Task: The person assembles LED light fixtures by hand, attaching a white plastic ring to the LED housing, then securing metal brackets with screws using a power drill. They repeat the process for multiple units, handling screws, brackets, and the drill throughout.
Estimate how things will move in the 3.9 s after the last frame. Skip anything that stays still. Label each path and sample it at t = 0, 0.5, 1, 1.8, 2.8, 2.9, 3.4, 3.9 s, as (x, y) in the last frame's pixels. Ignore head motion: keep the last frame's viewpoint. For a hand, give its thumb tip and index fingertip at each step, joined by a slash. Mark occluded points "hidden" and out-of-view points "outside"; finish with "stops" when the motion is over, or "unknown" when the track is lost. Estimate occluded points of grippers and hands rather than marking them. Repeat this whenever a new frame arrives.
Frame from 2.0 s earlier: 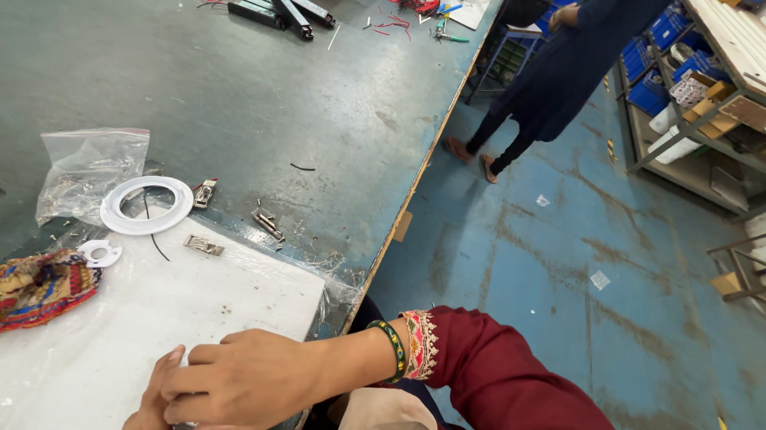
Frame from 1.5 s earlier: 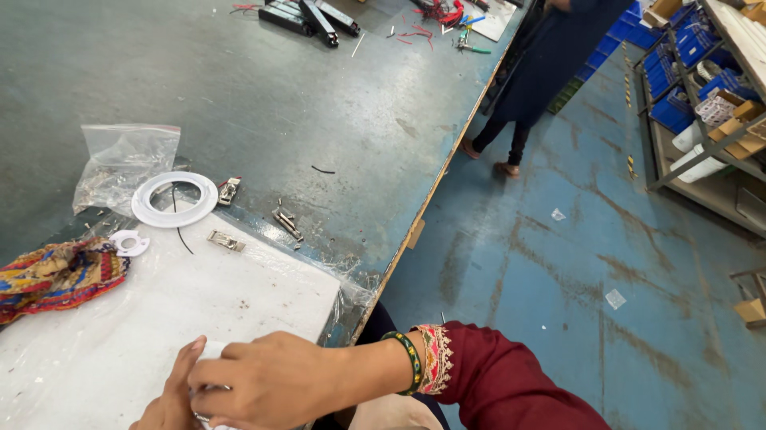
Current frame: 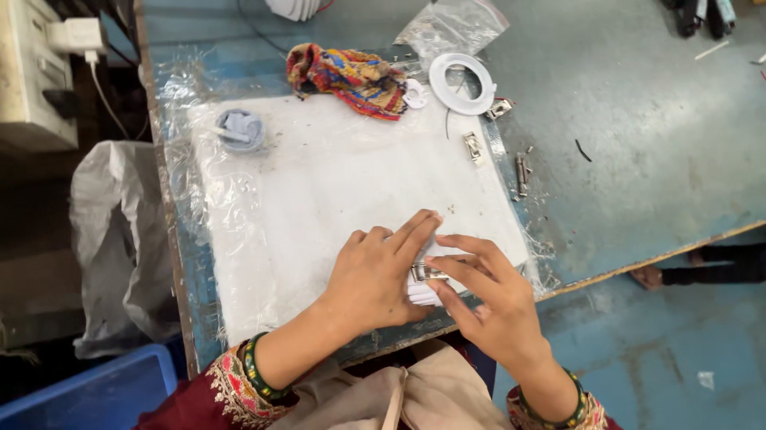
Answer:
white ribbed LED housing: (421, 275) (434, 278) (440, 283) (436, 285) (438, 290) (439, 290) (437, 295) (438, 296)
metal spring bracket: (429, 271) (440, 270) (449, 288) (446, 291) (498, 274) (503, 273) hidden hidden
left hand: (420, 311)/(434, 218) (429, 313)/(438, 217) (436, 316)/(447, 230) (447, 325)/(450, 236) (439, 327)/(448, 233) (438, 325)/(447, 234) (433, 335)/(449, 242) (431, 336)/(447, 243)
right hand: (432, 284)/(430, 260) (451, 282)/(448, 254) (463, 300)/(463, 271) (454, 293)/(436, 275) (549, 266)/(538, 263) (493, 303)/(497, 236) (452, 356)/(430, 233) (456, 359)/(440, 237)

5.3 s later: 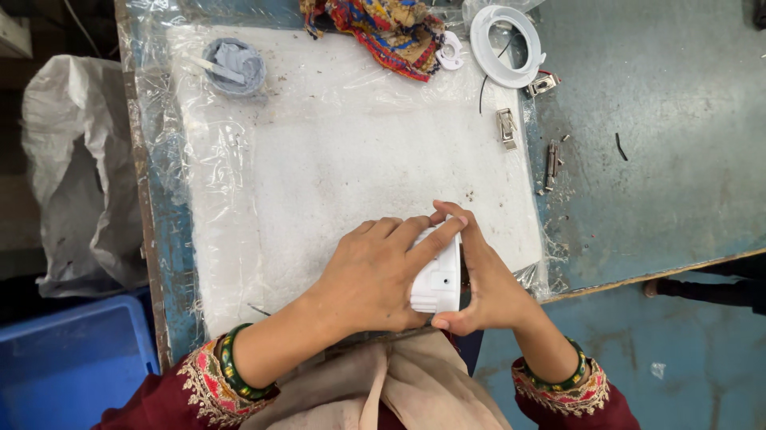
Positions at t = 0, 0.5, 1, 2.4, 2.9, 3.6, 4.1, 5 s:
white ribbed LED housing: (433, 275) (397, 252) (416, 251) (437, 272) (440, 279) (429, 275) (427, 272) (435, 261)
left hand: (442, 322)/(458, 215) (401, 301)/(417, 188) (412, 293)/(436, 193) (434, 310)/(457, 212) (443, 327)/(465, 226) (433, 318)/(451, 222) (433, 314)/(450, 216) (405, 289)/(420, 216)
right hand: (432, 325)/(442, 200) (395, 285)/(405, 182) (422, 286)/(417, 185) (442, 341)/(436, 206) (452, 339)/(453, 212) (529, 231)/(530, 215) (507, 271)/(529, 247) (520, 283)/(514, 257)

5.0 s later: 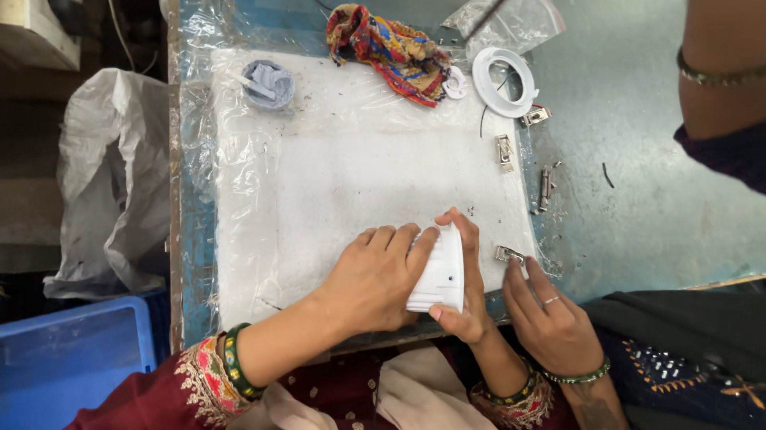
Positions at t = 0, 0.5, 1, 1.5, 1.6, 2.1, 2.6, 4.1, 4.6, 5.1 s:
white ribbed LED housing: (437, 275) (441, 291) (444, 293) (438, 275) (438, 268) (448, 241) stops
left hand: (407, 301)/(425, 229) (406, 306)/(434, 240) (407, 306)/(436, 244) (408, 304)/(431, 230) (410, 301)/(429, 227) (418, 281)/(439, 202) (419, 279)/(440, 196) (417, 279)/(439, 199) (416, 280)/(437, 199) (413, 283)/(434, 202)
right hand: (517, 300)/(511, 274) (497, 293)/(493, 262) (486, 284)/(482, 246) (462, 288)/(458, 252) (475, 291)/(469, 261) (449, 277)/(460, 186) stops

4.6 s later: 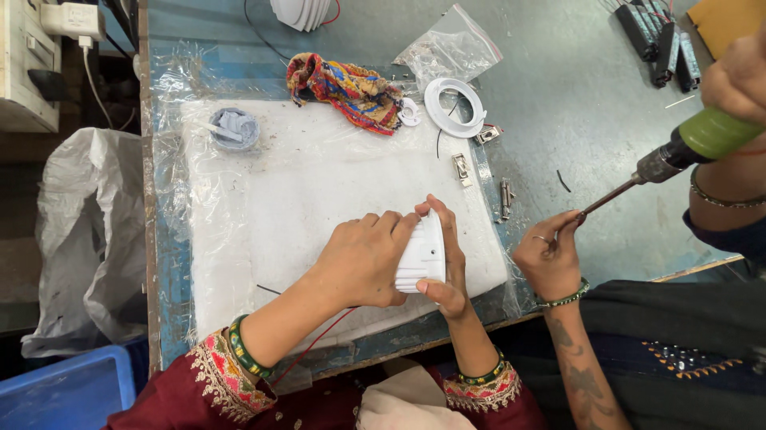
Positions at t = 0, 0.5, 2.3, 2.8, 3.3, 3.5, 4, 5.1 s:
white ribbed LED housing: (420, 253) (417, 256) (419, 254) (419, 251) (423, 243) (423, 243) (432, 230) (416, 243)
left hand: (394, 297)/(405, 218) (391, 301)/(403, 221) (395, 299)/(405, 218) (396, 295)/(409, 211) (400, 289)/(417, 200) (400, 289)/(417, 201) (416, 249)/(423, 202) (402, 281)/(410, 215)
right hand: (424, 284)/(429, 200) (422, 288)/(428, 202) (501, 229)/(501, 211) (534, 242)/(539, 228) (548, 249)/(537, 232) (498, 262)/(514, 233) (388, 264)/(400, 238) (421, 254)/(411, 222)

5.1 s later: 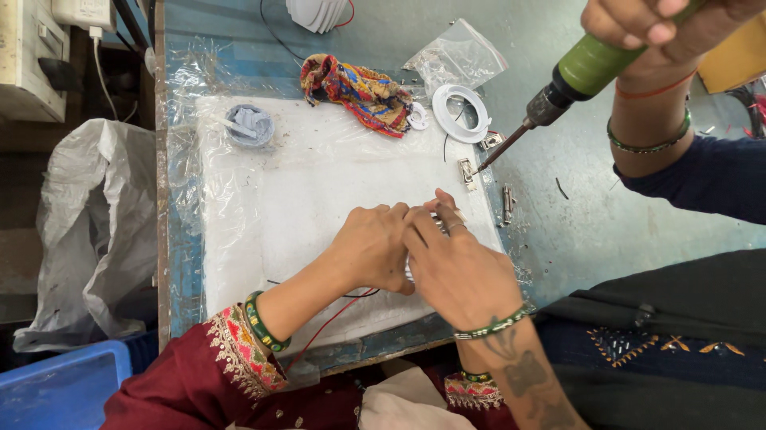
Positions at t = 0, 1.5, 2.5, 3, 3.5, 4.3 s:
white ribbed LED housing: (421, 244) hidden (438, 237) (434, 238) (409, 247) (422, 248)
left hand: (406, 281)/(415, 217) (414, 277)/(418, 242) (413, 275)/(424, 228) (409, 273)/(419, 227) (394, 264)/(405, 213) (407, 224)/(410, 210)
right hand: (428, 255)/(418, 223) (414, 196)/(406, 182) (410, 245)/(440, 195) (421, 228)/(436, 198) (418, 275)/(427, 199) (419, 274)/(426, 200)

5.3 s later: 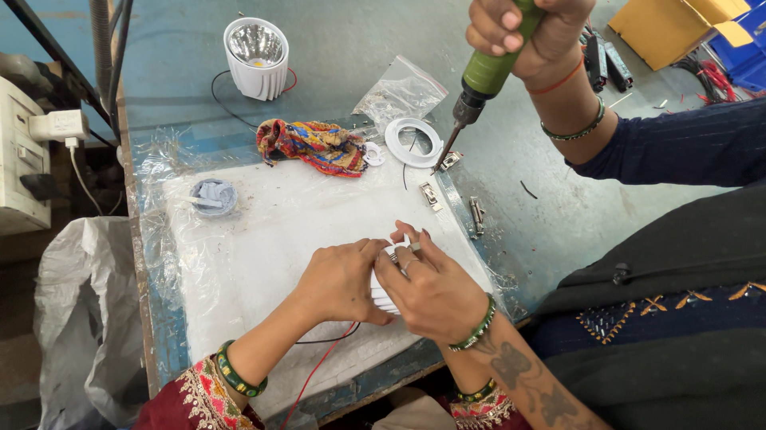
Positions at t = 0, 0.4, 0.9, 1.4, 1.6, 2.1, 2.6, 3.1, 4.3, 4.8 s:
white ribbed LED housing: (385, 284) (396, 268) (401, 270) (402, 268) (401, 268) (393, 272) (392, 267) (395, 254) (399, 245) (399, 248)
metal spring bracket: hidden (404, 262) (406, 267) (407, 264) (406, 264) (409, 264) (407, 259) (407, 247) (413, 239) (413, 243)
left hand: (387, 320)/(382, 249) (381, 298)/(381, 249) (381, 279)/(384, 248) (383, 279)/(386, 249) (385, 282)/(387, 247) (378, 305)/(380, 244) (380, 299)/(378, 242) (386, 292)/(380, 233) (387, 285)/(380, 229) (387, 282)/(382, 227)
right hand: (400, 294)/(392, 259) (390, 286)/(378, 259) (418, 264)/(401, 233) (412, 269)/(409, 231) (404, 276)/(406, 231) (417, 266)/(407, 234) (402, 278)/(408, 225) (412, 251)/(393, 227) (426, 244)/(408, 217) (421, 236)/(404, 208)

